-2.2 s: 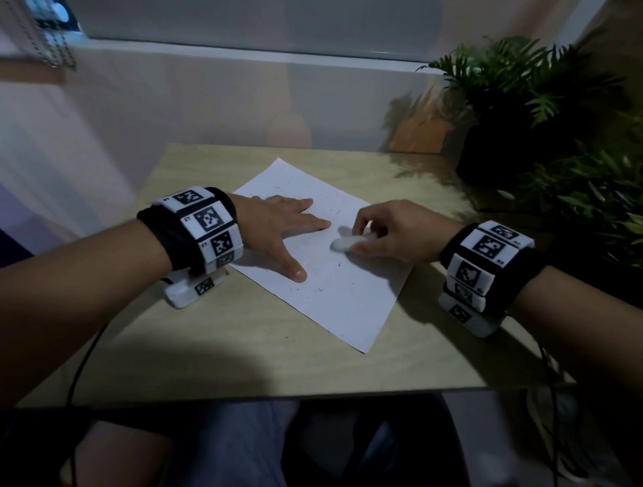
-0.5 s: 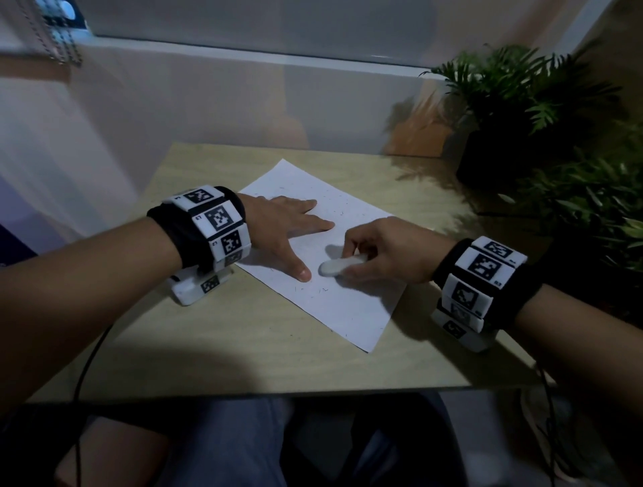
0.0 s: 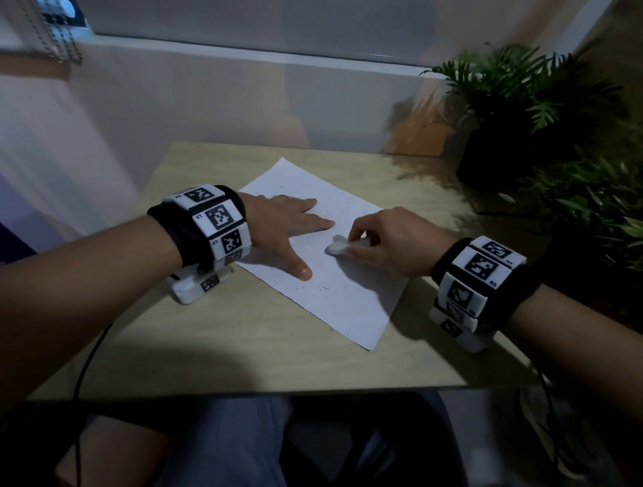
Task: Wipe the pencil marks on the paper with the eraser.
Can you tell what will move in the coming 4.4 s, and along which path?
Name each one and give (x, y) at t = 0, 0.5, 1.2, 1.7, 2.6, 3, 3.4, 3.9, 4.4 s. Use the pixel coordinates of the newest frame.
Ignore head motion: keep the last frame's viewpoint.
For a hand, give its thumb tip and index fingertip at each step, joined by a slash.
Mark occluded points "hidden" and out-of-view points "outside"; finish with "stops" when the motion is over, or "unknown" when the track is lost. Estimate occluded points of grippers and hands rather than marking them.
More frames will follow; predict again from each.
white eraser: (345, 246) (333, 265) (330, 261) (331, 256) (340, 239) (352, 233) (357, 226) (356, 233) (364, 216)
right hand: (336, 248)/(353, 246) (334, 257)/(340, 259) (330, 259)/(342, 259) (330, 256)/(338, 251) (334, 240)/(340, 239) (346, 233)/(356, 236) (350, 226)/(364, 230) (351, 233)/(363, 235) (353, 215)/(373, 224)

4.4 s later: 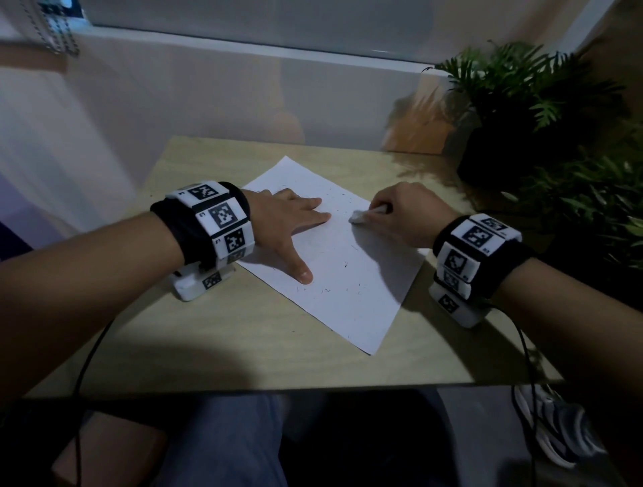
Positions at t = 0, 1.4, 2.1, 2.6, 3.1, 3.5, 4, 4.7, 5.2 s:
white eraser: (366, 214) (359, 222) (360, 214) (350, 221) (334, 245) (337, 242) (348, 228) (340, 233) (323, 254)
left hand: (313, 282)/(325, 212) (312, 279)/(327, 211) (313, 279)/(326, 211) (310, 278)/(325, 210) (314, 279)/(326, 210) (310, 277)/(327, 210) (311, 281)/(331, 217) (309, 267)/(328, 216) (285, 240)/(331, 217)
right hand: (354, 213)/(375, 221) (347, 223)/(367, 226) (347, 214)/(370, 220) (339, 221)/(362, 227) (328, 245)/(346, 245) (327, 245)/(347, 243) (335, 228)/(354, 225) (330, 236)/(346, 232) (317, 256)/(331, 251)

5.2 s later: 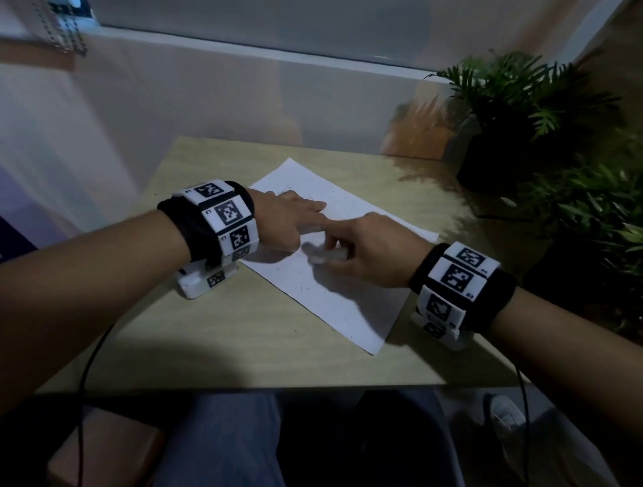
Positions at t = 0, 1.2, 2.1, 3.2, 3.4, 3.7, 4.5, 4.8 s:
white eraser: (325, 255) (343, 236) (319, 258) (334, 238) (361, 215) (354, 217) (349, 221) (355, 221)
left hand: (287, 240)/(333, 219) (294, 261)/(331, 218) (307, 284)/(337, 227) (315, 278)/(314, 201) stops
right hand: (320, 257)/(333, 252) (330, 237)/(351, 235) (315, 263)/(328, 255) (329, 238)/(347, 238) (351, 212)/(371, 218) (341, 217)/(365, 222) (338, 218)/(364, 224) (341, 216)/(370, 223)

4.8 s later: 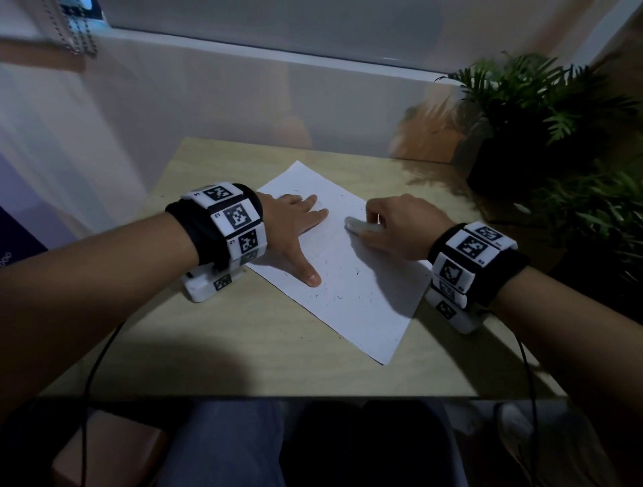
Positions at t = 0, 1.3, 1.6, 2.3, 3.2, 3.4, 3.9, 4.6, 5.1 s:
white eraser: (363, 226) (341, 236) (337, 241) (341, 247) (357, 219) (335, 240) (347, 229) (336, 244) (328, 254)
left hand: (322, 282)/(323, 207) (321, 284)/(322, 206) (320, 282)/(322, 205) (319, 282)/(326, 206) (306, 286)/(318, 209) (306, 286)/(317, 209) (311, 286)/(318, 208) stops
right hand: (349, 221)/(378, 227) (344, 228)/(349, 232) (340, 232)/(343, 237) (343, 240)/(349, 244) (360, 215)/(364, 218) (338, 235)/(342, 238) (341, 226)/(351, 229) (329, 243)/(340, 243) (321, 255)/(334, 256)

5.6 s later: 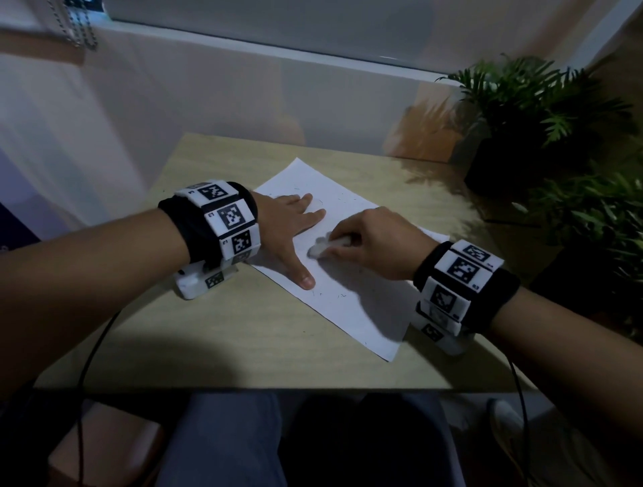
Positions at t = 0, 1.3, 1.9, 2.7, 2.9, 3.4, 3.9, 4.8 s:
white eraser: (327, 247) (336, 242) (351, 214) (336, 231) (357, 209) (338, 230) (355, 216) (347, 230)
right hand: (319, 247)/(331, 243) (329, 242)/(342, 242) (355, 211)/(360, 210) (335, 222)/(348, 230) (354, 203)/(369, 214) (336, 226)/(358, 232) (346, 215)/(372, 223) (343, 228)/(366, 233)

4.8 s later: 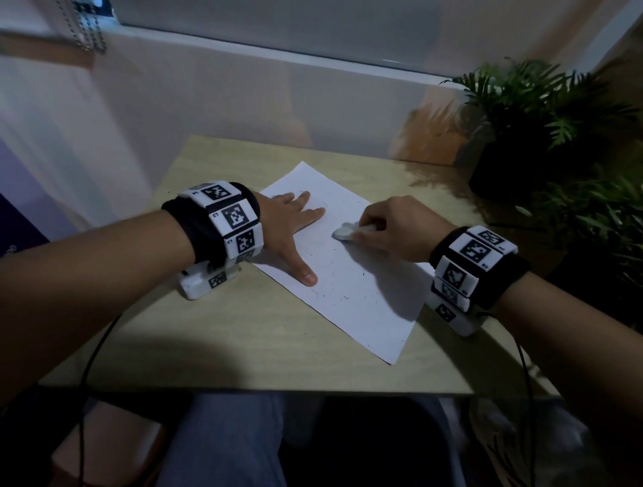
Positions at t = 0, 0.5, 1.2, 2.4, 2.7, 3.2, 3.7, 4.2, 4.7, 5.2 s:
white eraser: (350, 232) (362, 215) (357, 215) (324, 251) (336, 233) (321, 252) (346, 222) (341, 232) (350, 219) (337, 231)
right hand: (346, 230)/(369, 236) (350, 214)/(366, 215) (351, 212)/(364, 221) (321, 252)/(327, 252) (328, 233)/(351, 242) (315, 252)/(324, 249) (331, 222)/(350, 228) (334, 230)/(355, 238) (350, 219)/(359, 214) (334, 231)/(350, 228)

